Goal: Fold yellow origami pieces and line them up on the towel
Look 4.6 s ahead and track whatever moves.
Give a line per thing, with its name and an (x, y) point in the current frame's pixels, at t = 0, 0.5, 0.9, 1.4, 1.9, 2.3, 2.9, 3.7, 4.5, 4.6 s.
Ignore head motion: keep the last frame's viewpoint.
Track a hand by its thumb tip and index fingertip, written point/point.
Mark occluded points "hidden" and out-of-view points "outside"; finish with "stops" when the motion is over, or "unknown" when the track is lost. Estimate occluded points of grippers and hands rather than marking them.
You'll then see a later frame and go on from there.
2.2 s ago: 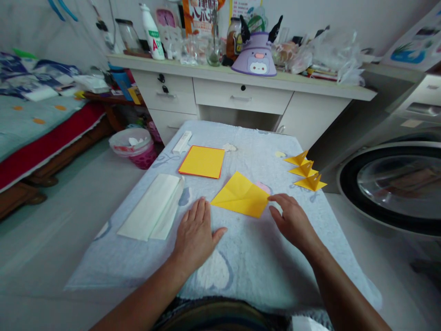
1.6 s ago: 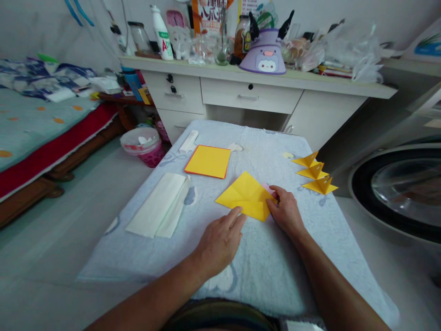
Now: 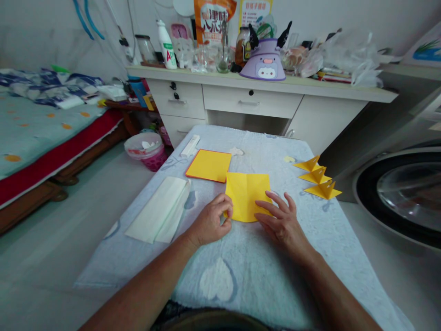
creased yellow origami sheet: (247, 196) (251, 205) (249, 205) stops
left hand: (224, 222)/(231, 220) (221, 212)/(227, 215) (218, 212)/(222, 217) (215, 218)/(221, 215) (217, 216)/(219, 217) (216, 218)/(218, 218) (217, 214)/(219, 215) (227, 232)/(234, 219) (219, 215)/(222, 218) (219, 215)/(221, 217)
right hand: (263, 220)/(255, 219) (254, 234)/(247, 227) (253, 230)/(248, 231) (253, 223)/(253, 228) (254, 221)/(253, 219) stops

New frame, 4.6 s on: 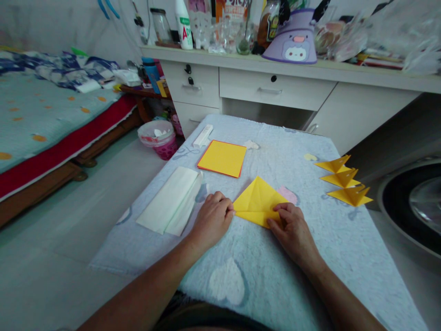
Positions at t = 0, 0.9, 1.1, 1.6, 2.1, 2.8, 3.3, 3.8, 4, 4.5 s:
left hand: (230, 211)/(232, 214) (231, 209)/(230, 214) (231, 209)/(230, 213) (231, 209)/(230, 211) (233, 212)/(236, 212) (251, 246)/(240, 216) (248, 244)/(236, 214) (246, 244)/(235, 214) (246, 244)/(234, 214) (243, 241)/(227, 213)

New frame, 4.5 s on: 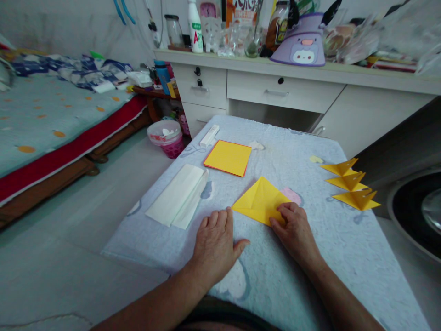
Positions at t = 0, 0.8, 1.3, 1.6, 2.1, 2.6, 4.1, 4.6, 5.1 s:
right hand: (273, 218)/(273, 217) (273, 217)/(273, 216) (277, 219)/(281, 225) (277, 219)/(281, 225) (279, 216)/(280, 222) (278, 216)/(282, 218) (262, 239)/(253, 219) (254, 242)/(248, 217) (253, 241)/(249, 216)

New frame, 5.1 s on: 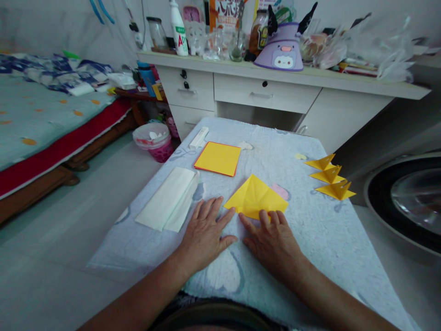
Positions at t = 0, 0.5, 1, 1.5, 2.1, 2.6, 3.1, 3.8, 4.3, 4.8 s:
left hand: (236, 237)/(235, 210) (237, 237)/(240, 215) (236, 236)/(238, 214) (236, 237)/(238, 215) (243, 239)/(239, 213) (236, 237)/(231, 210) (228, 230)/(222, 204) (235, 231)/(238, 214) (233, 229)/(237, 214) (242, 238)/(246, 214)
right hand: (246, 237)/(241, 214) (245, 236)/(240, 213) (240, 240)/(240, 216) (242, 246)/(242, 216) (243, 244)/(242, 215) (244, 244)/(242, 216) (244, 243)/(242, 216) (241, 237)/(238, 213) (253, 249)/(250, 219) (269, 217)/(272, 212)

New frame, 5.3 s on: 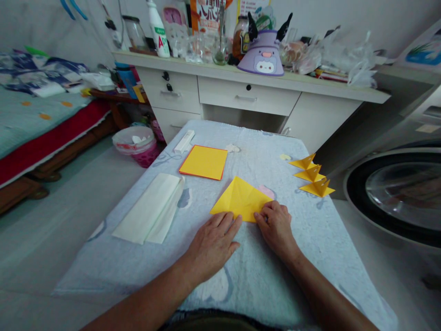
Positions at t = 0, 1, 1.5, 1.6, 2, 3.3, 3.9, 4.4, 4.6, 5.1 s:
left hand: (237, 244)/(241, 221) (241, 250)/(243, 221) (243, 248)/(243, 221) (243, 248)/(243, 221) (234, 250)/(233, 219) (229, 246)/(228, 218) (218, 242)/(221, 216) (213, 236)/(208, 209) (210, 229)/(210, 207) (215, 216)/(213, 213)
right hand: (257, 212)/(259, 221) (257, 212)/(261, 220) (252, 218)/(248, 220) (253, 217)/(247, 220) (237, 214)/(246, 213) (238, 229)/(228, 220) (237, 231)/(230, 219) (238, 232)/(229, 219) (238, 231)/(229, 219) (246, 210)/(240, 200)

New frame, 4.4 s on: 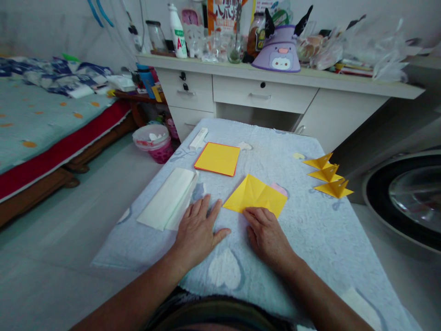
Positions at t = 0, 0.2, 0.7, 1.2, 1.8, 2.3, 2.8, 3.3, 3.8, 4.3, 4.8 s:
creased yellow origami sheet: (254, 196) (254, 196) (250, 196) (256, 191) (255, 190) (259, 186) (259, 207) (253, 205) stops
left hand: (226, 229)/(221, 203) (223, 222)/(223, 201) (228, 210)/(225, 207) (229, 189)/(226, 186) (240, 203)/(254, 191) (242, 207)/(248, 210) (234, 214)/(238, 219) (227, 218)/(229, 222) (227, 226)/(231, 223) (226, 221)/(228, 222) (231, 222)/(229, 222)
right hand: (249, 226)/(241, 214) (249, 226)/(241, 214) (258, 206)/(252, 196) (275, 200)/(273, 190) (267, 205)/(267, 185) (275, 199)/(271, 193) (277, 234)/(269, 218) (259, 233)/(252, 228) (264, 226)/(263, 231) (263, 218)/(271, 226) (265, 215)/(270, 224)

